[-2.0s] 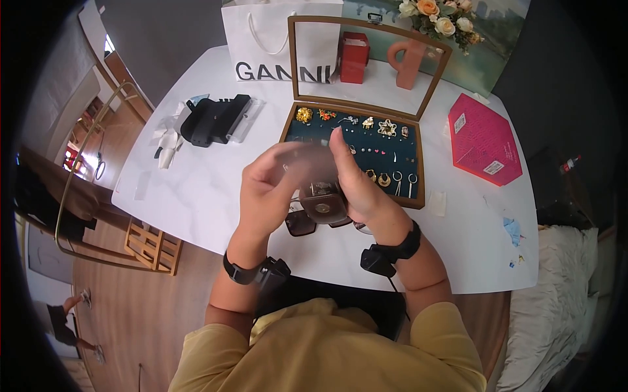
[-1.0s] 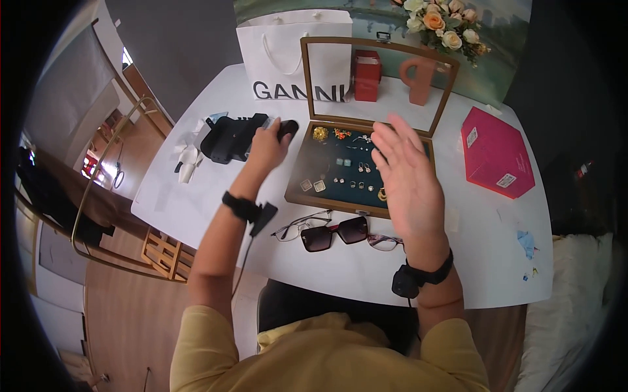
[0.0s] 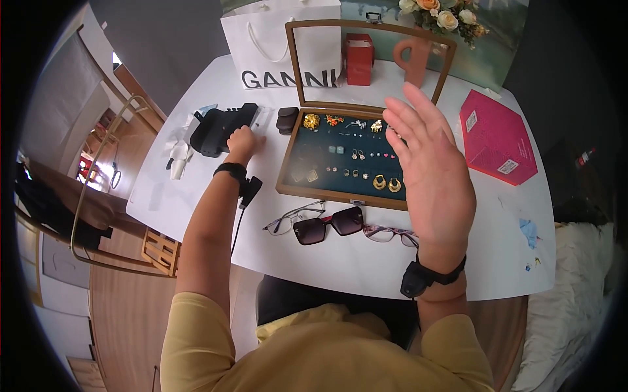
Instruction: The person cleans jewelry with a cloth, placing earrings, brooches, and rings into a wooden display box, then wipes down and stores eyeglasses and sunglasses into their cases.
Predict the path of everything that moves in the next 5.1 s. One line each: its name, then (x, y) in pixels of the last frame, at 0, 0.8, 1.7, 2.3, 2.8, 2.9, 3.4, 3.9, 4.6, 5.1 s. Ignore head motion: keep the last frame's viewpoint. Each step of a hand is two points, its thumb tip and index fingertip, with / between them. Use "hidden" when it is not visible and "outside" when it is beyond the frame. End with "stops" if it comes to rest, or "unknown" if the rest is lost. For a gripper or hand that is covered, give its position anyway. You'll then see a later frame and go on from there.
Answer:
clear plastic glasses case: (257, 123) (304, 170) (388, 170) (422, 140) (446, 130) (442, 137) (414, 143) (420, 153) (445, 119) (378, 97)
pink-purple framed eyeglasses: (391, 234) (391, 234) (391, 234) (407, 236) (397, 243) (395, 214) (382, 135) (378, 140) (371, 115) (378, 115)
left hand: (264, 140)/(246, 133) (291, 187)/(296, 174) (304, 165)/(291, 128) (394, 238)/(395, 222) (390, 256)/(388, 247) (383, 237)/(380, 227) (347, 151)/(355, 136) (336, 160)/(350, 147) (337, 126)/(341, 117) (348, 133)/(354, 119)
right hand: (443, 132)/(407, 90) (341, 169)/(343, 114) (391, 129)/(384, 131) (491, 115)/(476, 114) (469, 106)/(457, 109) (455, 106)/(445, 109) (400, 124)/(388, 125) (424, 104)/(394, 122) (427, 113)/(358, 99) (430, 113)/(403, 90)

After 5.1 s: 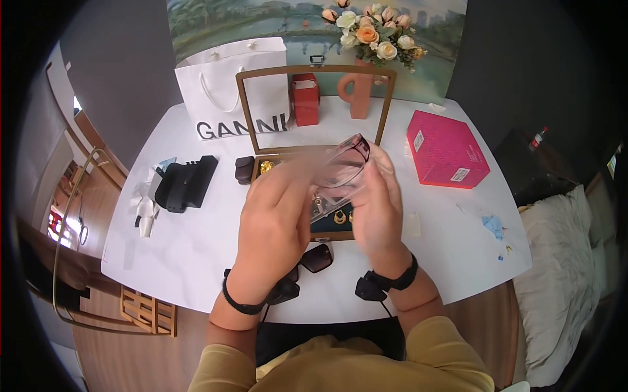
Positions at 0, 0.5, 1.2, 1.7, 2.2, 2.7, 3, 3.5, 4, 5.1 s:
clear plastic glasses case: (326, 184) (313, 184) (304, 182) (305, 182) (317, 181) (321, 180) (318, 176) (329, 179) (335, 166) (331, 181)
pink-purple framed eyeglasses: (329, 171) (313, 177) (305, 174) (306, 176) (316, 177) (319, 178) (316, 174) (329, 176) (334, 164) (333, 179)
left hand: (305, 187)/(308, 175) (290, 188)/(295, 176) (284, 186)/(289, 175) (289, 188)/(292, 180) (285, 179)/(302, 172) (290, 180)/(294, 161) (292, 174)/(295, 157) (313, 199)/(311, 170) (317, 197)/(311, 171) (311, 189)/(306, 153)
right hand: (373, 158)/(348, 138) (351, 178)/(345, 162) (343, 166)/(337, 151) (343, 168)/(339, 146) (366, 156)/(353, 136) (374, 154)/(362, 133) (362, 157)/(353, 131) (401, 145)/(365, 139) (334, 171)/(336, 137) (328, 192)/(320, 154)

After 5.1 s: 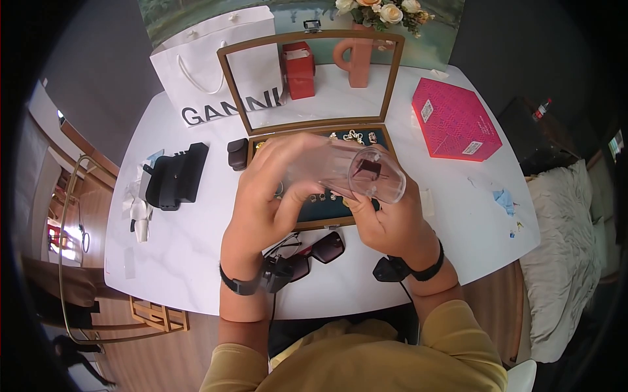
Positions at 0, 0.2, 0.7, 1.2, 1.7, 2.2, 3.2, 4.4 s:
clear plastic glasses case: (345, 171) (344, 176) (347, 157) (377, 161) (180, 196) (212, 221) (233, 225) (233, 225)
pink-purple framed eyeglasses: (349, 171) (347, 177) (353, 154) (352, 178) (200, 176) (227, 200) (233, 205) (233, 205)
long black rectangular case: (192, 172) (192, 172) (192, 172) (192, 172) (192, 172) (192, 172) (187, 179) (203, 198)
left hand: (323, 186)/(314, 141) (321, 185)/(313, 143) (323, 184)/(317, 139) (339, 205)/(325, 134) (207, 182)/(188, 175) (238, 205)/(227, 205) (193, 198)/(173, 190) (167, 195)/(157, 195)
right hand: (346, 188)/(335, 144) (346, 191)/(337, 146) (338, 194)/(335, 157) (413, 144)/(396, 121) (409, 189)/(407, 145) (408, 196)/(406, 154) (398, 203)/(398, 167) (379, 207)/(382, 173)

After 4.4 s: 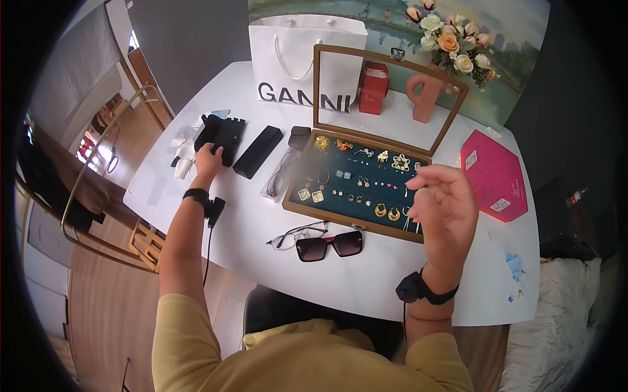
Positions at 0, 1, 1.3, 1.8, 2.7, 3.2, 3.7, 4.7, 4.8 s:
black leather flap glasses case: (220, 138) (389, 171) (394, 168) (371, 186) (362, 189) (349, 199) (353, 197) (333, 295) (339, 283)
dark sunglasses with red arms: (330, 245) (330, 245) (333, 248) (356, 220) (362, 207) hidden hidden hidden hidden
left hand: (222, 148)/(212, 144) (324, 236)/(322, 218) (329, 255)/(329, 243) (324, 225)/(338, 215) (331, 220)/(315, 186) (306, 201)/(295, 168) (311, 223)/(320, 186) (329, 240)/(320, 249) (319, 233)/(312, 236)
right hand: (412, 194)/(421, 171) (448, 156)/(425, 157) (454, 153)/(436, 172) (420, 154)/(402, 180) (437, 152)/(401, 148) (393, 194)/(379, 165) (392, 210)/(390, 199) (375, 306)/(366, 289) (367, 286)/(363, 273)

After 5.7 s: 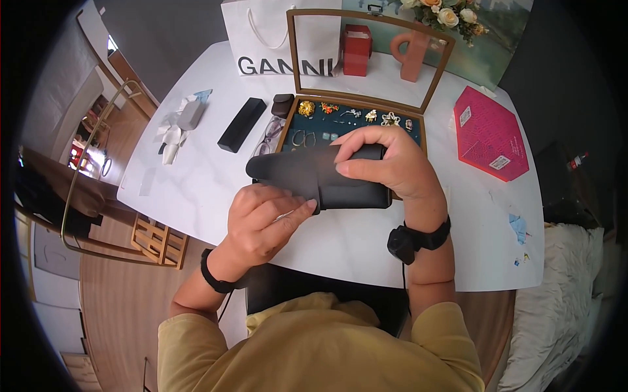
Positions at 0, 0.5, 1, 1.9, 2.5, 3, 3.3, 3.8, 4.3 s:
black leather flap glasses case: (322, 178) (321, 178) (320, 177) (327, 191) (311, 177) (310, 179) (308, 182) (289, 183) (284, 185)
left hand: (296, 217)/(312, 203) (305, 210)/(313, 203) (301, 202)/(302, 192) (311, 213)/(301, 194) (302, 210)/(282, 183) (303, 207)/(282, 181) (287, 224)/(291, 192) (274, 210)/(268, 185) (277, 209)/(272, 180)
right hand: (342, 170)/(342, 161) (343, 165)/(343, 159) (337, 168)/(337, 161) (340, 195)/(335, 182) (321, 182)/(320, 141) (320, 177)/(323, 138) (324, 172)/(322, 134) (300, 205)/(298, 167) (309, 190)/(310, 174)

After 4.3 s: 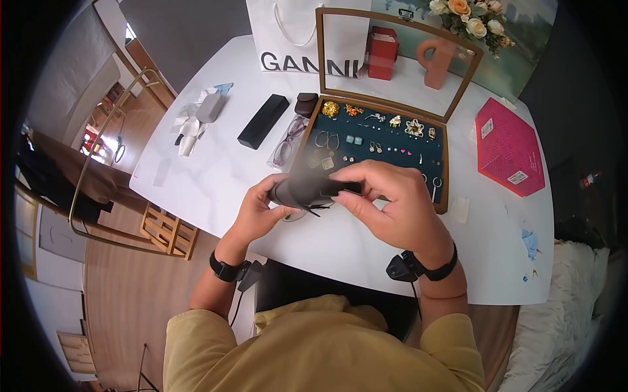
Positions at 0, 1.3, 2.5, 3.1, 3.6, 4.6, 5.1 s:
black leather flap glasses case: (311, 189) (292, 201) (314, 154) (304, 164) (312, 156) (321, 155) (321, 161)
left hand: (299, 211)/(296, 181) (274, 186)/(252, 168) (248, 176)/(254, 165) (236, 177)/(247, 168) (238, 170)/(245, 170) (254, 183)/(251, 181) (256, 180)/(266, 166)
right hand: (341, 198)/(343, 182) (348, 215)/(352, 212) (382, 126)/(384, 128) (369, 123)/(357, 133) (388, 119)/(381, 130) (392, 116)/(383, 126) (387, 119)/(378, 130)

